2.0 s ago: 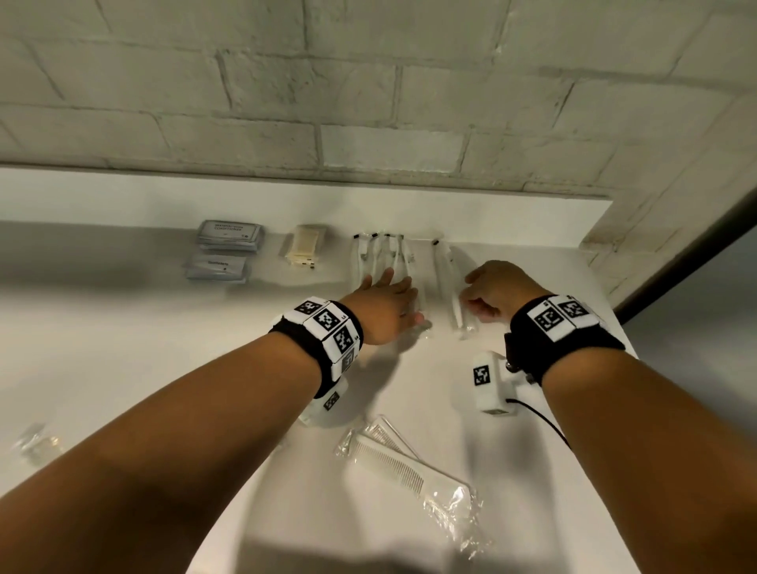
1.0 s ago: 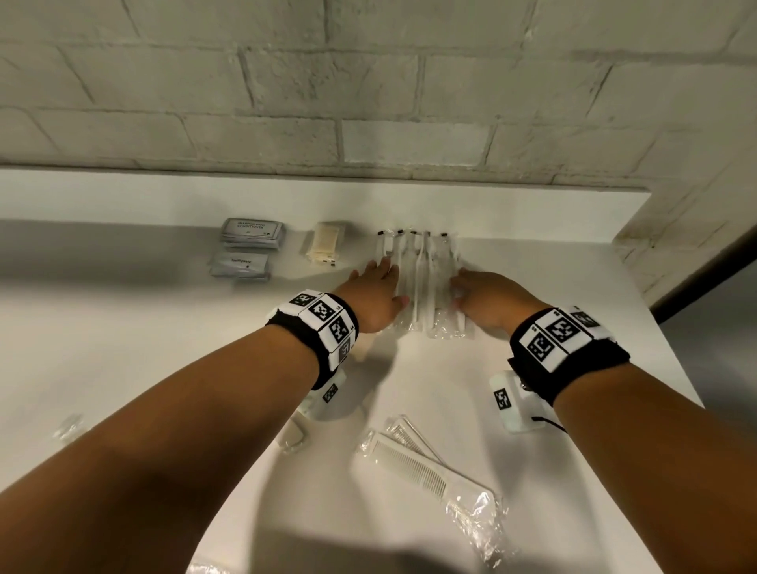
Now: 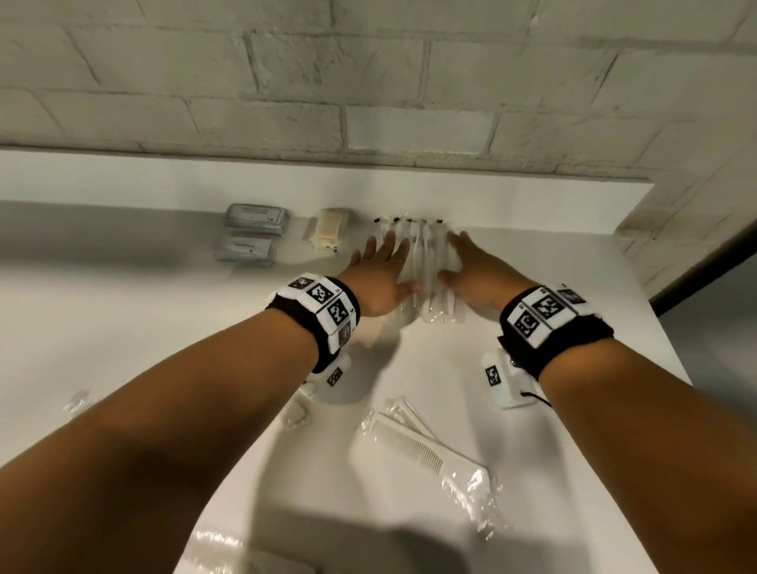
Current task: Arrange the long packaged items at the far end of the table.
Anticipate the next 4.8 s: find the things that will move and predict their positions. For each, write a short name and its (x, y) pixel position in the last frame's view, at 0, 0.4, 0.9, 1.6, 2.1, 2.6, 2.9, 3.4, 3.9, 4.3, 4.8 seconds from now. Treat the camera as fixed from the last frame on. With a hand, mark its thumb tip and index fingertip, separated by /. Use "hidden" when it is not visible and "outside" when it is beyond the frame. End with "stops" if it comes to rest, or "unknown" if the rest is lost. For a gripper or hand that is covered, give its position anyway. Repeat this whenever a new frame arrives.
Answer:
wrapped white comb: (295, 413) (295, 413) (258, 403) (206, 432) (107, 486) (211, 474) (330, 442) (542, 335) (533, 284) (523, 293) (491, 281)
wrapped white comb: (242, 556) (242, 556) (242, 556) outside (311, 486) (405, 467) (500, 441) (568, 343) (572, 299) (554, 299) (524, 287)
left hand: (419, 283)/(404, 241) (304, 382)/(314, 342) (273, 430)/(270, 386) (229, 439)/(217, 420) (96, 513)/(112, 451) (212, 506)/(207, 452) (362, 431)/(360, 385) (562, 314)/(561, 324) (529, 278)/(542, 270) (560, 316)/(533, 265) (521, 324)/(507, 261)
right hand: (439, 274)/(448, 231) (430, 413)/(443, 368) (414, 453)/(411, 426) outside/(254, 560) (316, 513)/(319, 470) (401, 497)/(421, 451) (476, 456)/(484, 415) (569, 342)/(565, 333) (594, 285)/(567, 277) (574, 323)/(554, 285) (531, 311)/(524, 270)

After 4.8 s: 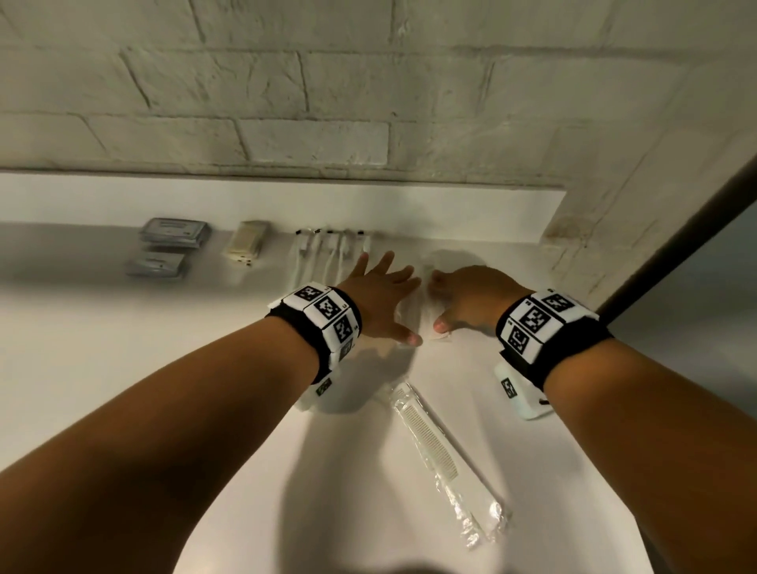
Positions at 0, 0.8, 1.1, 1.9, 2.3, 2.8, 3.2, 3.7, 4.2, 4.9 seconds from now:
wrapped white comb: (450, 459) (450, 459) (447, 462) (480, 332) (463, 303) (482, 301) stops
wrapped white comb: hidden hidden hidden (436, 434) (436, 434) (441, 435) (494, 327) (499, 313) (496, 307) (493, 298)
wrapped white comb: (441, 476) (441, 476) (441, 476) (441, 476) (441, 476) (441, 476) (441, 476) (441, 476) (441, 476) (495, 454)
left hand: (421, 340)/(418, 275) (411, 313)/(409, 265) (410, 310)/(411, 271) (440, 334)/(432, 282) (440, 335)/(433, 292) (427, 304)/(423, 276) (439, 311)/(434, 279) (471, 334)/(459, 292) (468, 340)/(474, 305) (461, 401)/(472, 366)
right hand: (434, 326)/(435, 283) (419, 340)/(436, 315) (412, 440)/(445, 425) (469, 348)/(463, 299) (454, 318)/(453, 271) (407, 434)/(429, 400) (477, 331)/(499, 335) (505, 324)/(495, 287) (507, 311)/(489, 263) (467, 435)/(488, 431)

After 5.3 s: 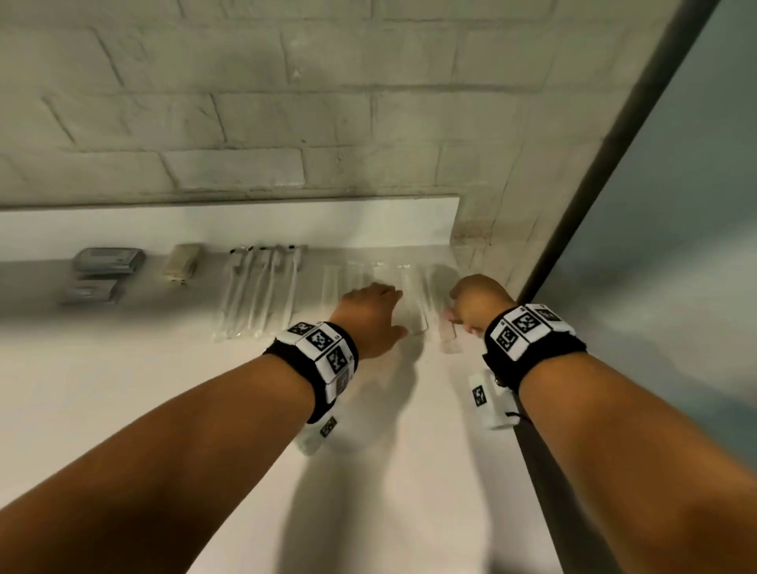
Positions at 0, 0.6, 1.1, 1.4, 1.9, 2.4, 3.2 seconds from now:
wrapped white comb: (330, 291) (330, 291) (324, 283) (315, 281) hidden hidden (327, 281)
wrapped white comb: (356, 279) (356, 279) (354, 298) (342, 299) (348, 275) stops
wrapped white comb: (383, 277) (383, 277) (383, 277) (383, 277) (368, 296) (372, 274) (372, 274)
wrapped white comb: (442, 310) (446, 303) (418, 273) (418, 273) hidden hidden (442, 301)
left hand: (407, 326)/(401, 284) (425, 319)/(415, 287) (342, 324)/(333, 282) (335, 329)/(326, 284) (362, 325)/(355, 288) (386, 316)/(376, 283) (418, 314)/(410, 278)
right hand: (446, 313)/(454, 306) (441, 314)/(440, 287) (360, 316)/(361, 304) (352, 324)/(357, 307) (386, 315)/(385, 304) (414, 310)/(409, 298) (451, 307)/(441, 286)

